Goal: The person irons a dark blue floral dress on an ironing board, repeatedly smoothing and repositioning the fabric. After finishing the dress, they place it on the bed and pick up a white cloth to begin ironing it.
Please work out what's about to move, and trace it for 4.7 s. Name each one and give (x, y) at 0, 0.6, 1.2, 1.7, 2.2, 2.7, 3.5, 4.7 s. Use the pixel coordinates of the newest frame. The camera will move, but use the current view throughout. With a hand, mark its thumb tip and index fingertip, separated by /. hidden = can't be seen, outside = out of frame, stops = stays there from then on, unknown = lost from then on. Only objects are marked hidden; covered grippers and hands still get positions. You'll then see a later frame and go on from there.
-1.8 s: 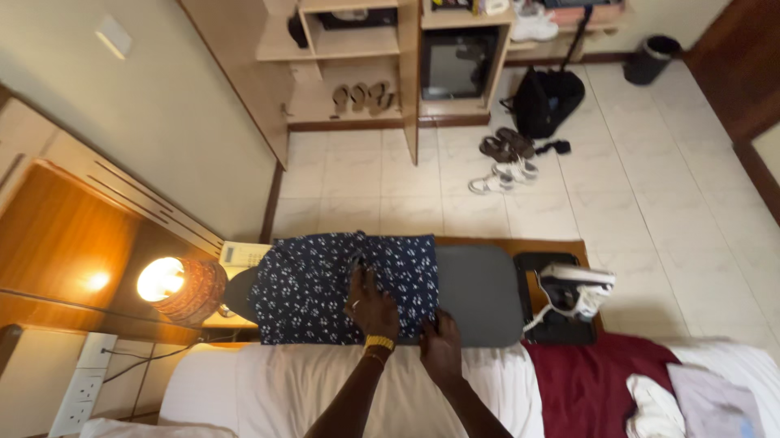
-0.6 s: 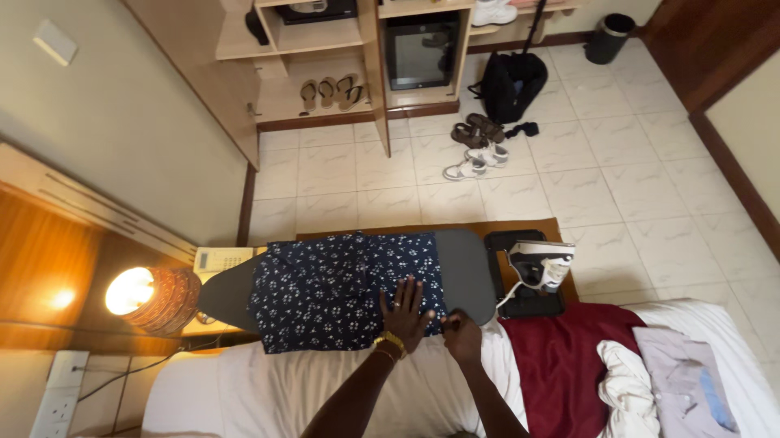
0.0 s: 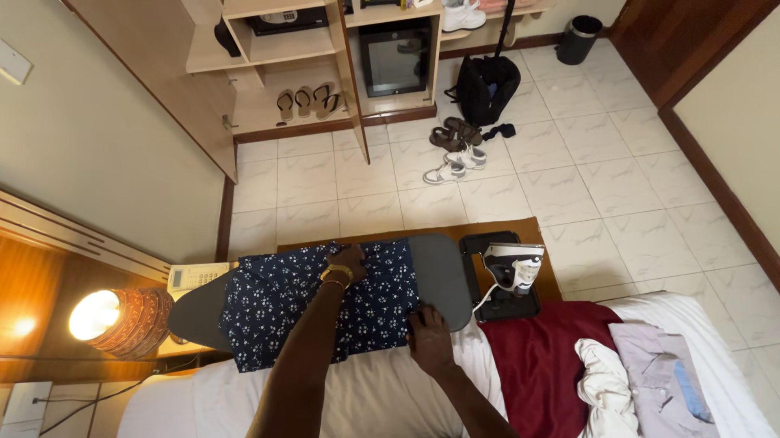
white and black steam iron: (513, 266) (513, 266) (513, 266) (507, 260) (414, 315) (409, 291) (407, 288) (402, 311)
left hand: (363, 271)/(362, 256) (353, 250)/(349, 246) (425, 329)/(404, 277) (407, 321)/(394, 292) (408, 322)/(396, 287) (402, 335)/(389, 283) stops
right hand: (409, 334)/(409, 313) (407, 331)/(408, 310) (503, 291)/(527, 288) (514, 260)/(530, 266) (431, 306)/(429, 302) (418, 268)/(429, 271) (419, 262)/(426, 266) (418, 305)/(424, 291)

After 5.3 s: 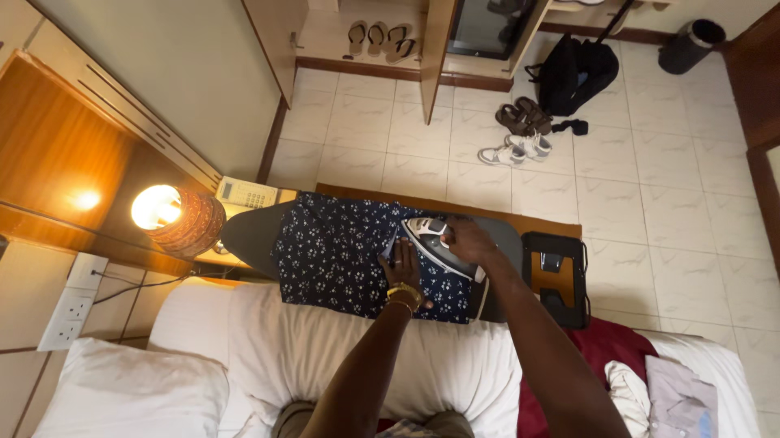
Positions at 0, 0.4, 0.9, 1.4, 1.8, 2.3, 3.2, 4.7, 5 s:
white and black steam iron: (441, 246) (440, 239) (473, 255) (475, 305) (449, 300) (442, 308) (441, 301) (456, 307) (457, 308)
left hand: (432, 308)/(411, 244) (430, 308)/(409, 245) (427, 301)/(414, 253) (427, 301)/(410, 251) (418, 317)/(399, 312) (391, 295)/(392, 297) (408, 299)/(391, 290) (404, 269)/(385, 239) (404, 274)/(386, 245)
right hand: (445, 240)/(445, 227) (445, 233)/(445, 216) (469, 245)/(474, 232) (479, 299)/(477, 286) (457, 295)/(450, 278) (450, 302)/(444, 286) (450, 296)/(447, 278) (462, 300)/(458, 285) (456, 299)/(461, 287)

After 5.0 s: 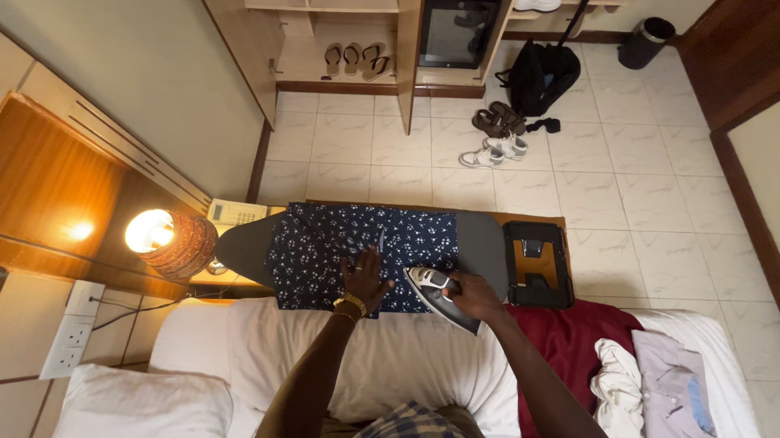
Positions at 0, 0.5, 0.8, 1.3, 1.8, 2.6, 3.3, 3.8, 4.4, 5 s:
dark blue floral garment: (362, 259) (362, 259) (362, 259) (362, 259) (362, 255) (353, 256) (302, 258) (309, 259) (289, 251) (312, 257)
white and black steam iron: (441, 296) (461, 273) (506, 225) (493, 250) (500, 258) stops
left hand: (392, 271)/(373, 245) (401, 281)/(390, 253) (428, 339)/(424, 289) (431, 312)/(428, 275) (432, 311)/(432, 277) (364, 244)/(382, 237) (284, 246)/(329, 244) (272, 263)/(290, 262) (292, 264)/(282, 243) (339, 268)/(318, 240)
right hand: (443, 290)/(447, 279) (469, 267)/(475, 259) (496, 240)/(507, 237) (482, 277)/(495, 263) (457, 278)/(463, 278) (435, 251)/(440, 242) (307, 254)/(317, 244) (276, 272)/(286, 251) (327, 257)/(335, 231) (344, 260)/(370, 229)

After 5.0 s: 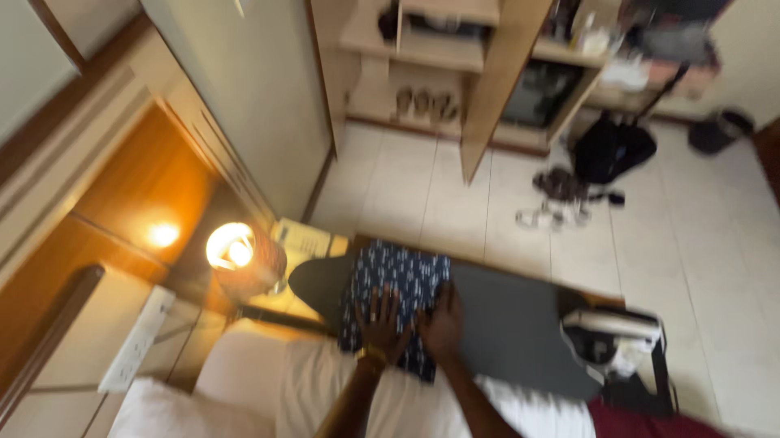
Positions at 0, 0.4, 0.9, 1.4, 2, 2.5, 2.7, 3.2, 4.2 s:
dark blue floral garment: (396, 304) (405, 305) (451, 314) (449, 321) (452, 293) (443, 294) stops
white and black steam iron: (612, 341) (612, 341) (612, 341) (612, 341) (612, 341) (605, 329) (602, 316) (471, 332) (455, 340)
left hand: (410, 317)/(393, 285) (423, 323)/(402, 291) (466, 358)/(442, 322) (420, 345)/(397, 342) (441, 279)/(433, 246) (445, 348)/(442, 327) (422, 336)/(403, 332) (406, 332)/(396, 336) (406, 345)/(399, 337)
right hand: (418, 309)/(449, 281) (435, 316)/(443, 312) (481, 313)/(488, 302) (486, 317)/(493, 309) (467, 338)/(460, 337) (590, 338)/(616, 338) (594, 330)/(608, 328) (472, 334)/(476, 315) (453, 350)/(449, 326)

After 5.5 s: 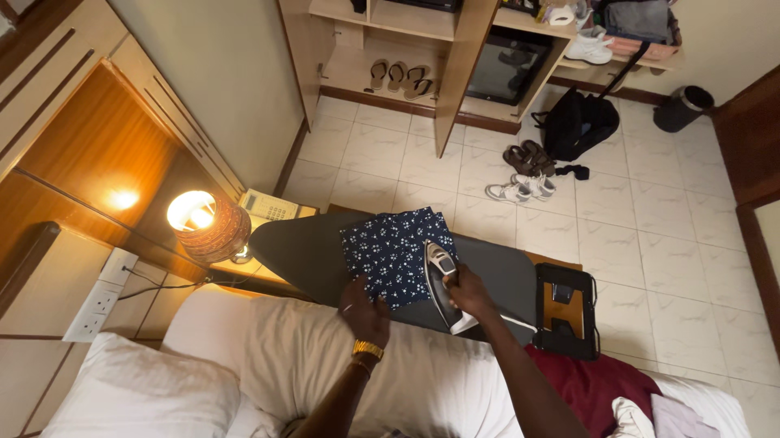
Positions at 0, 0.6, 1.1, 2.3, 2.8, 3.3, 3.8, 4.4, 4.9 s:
white and black steam iron: (446, 285) (439, 263) (436, 255) (372, 273) (371, 279) (346, 292) (362, 275) (373, 290) (409, 296)
left hand: (382, 297)/(366, 279) (412, 299)/(407, 267) (410, 300)/(404, 268) (359, 306)/(357, 290) (349, 305)/(347, 296) (336, 245)/(336, 237) (342, 265)/(346, 261) (337, 275)/(348, 279) (371, 285)/(343, 276)
right hand: (445, 276)/(454, 277) (439, 248)/(447, 244) (432, 228)/(440, 232) (372, 253)/(386, 255) (367, 257)/(380, 256) (350, 275)/(365, 273) (359, 266)/(365, 262) (369, 286)/(381, 280) (405, 287)/(418, 284)

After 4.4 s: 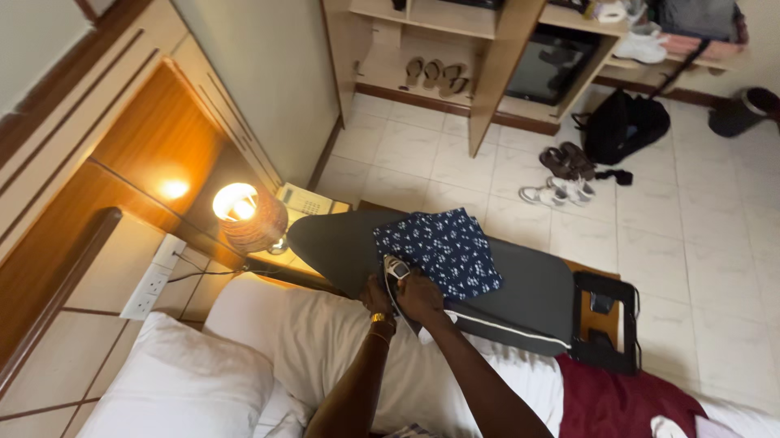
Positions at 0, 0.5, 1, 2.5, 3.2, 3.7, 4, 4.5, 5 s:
dark blue floral garment: (438, 257) (438, 257) (438, 257) (438, 257) (436, 267) (430, 269) (455, 267) (424, 269) (431, 275)
white and black steam iron: (406, 290) (443, 297) (483, 299) (549, 284) (558, 291) stops
left hand: (370, 272)/(380, 276) (402, 283)/(375, 273) (456, 299)/(443, 266) (420, 313)/(436, 283) (421, 308)/(432, 281) (426, 304)/(425, 281) (446, 266)/(446, 253) (398, 271)/(395, 273) (423, 296)/(407, 283)
right hand: (401, 284)/(413, 279) (437, 287)/(450, 285) (477, 286)/(488, 284) (534, 309)/(548, 299) (464, 328)/(471, 301) (466, 300)/(460, 282) (482, 246)/(477, 236) (447, 226)/(452, 216) (476, 309)/(485, 302)

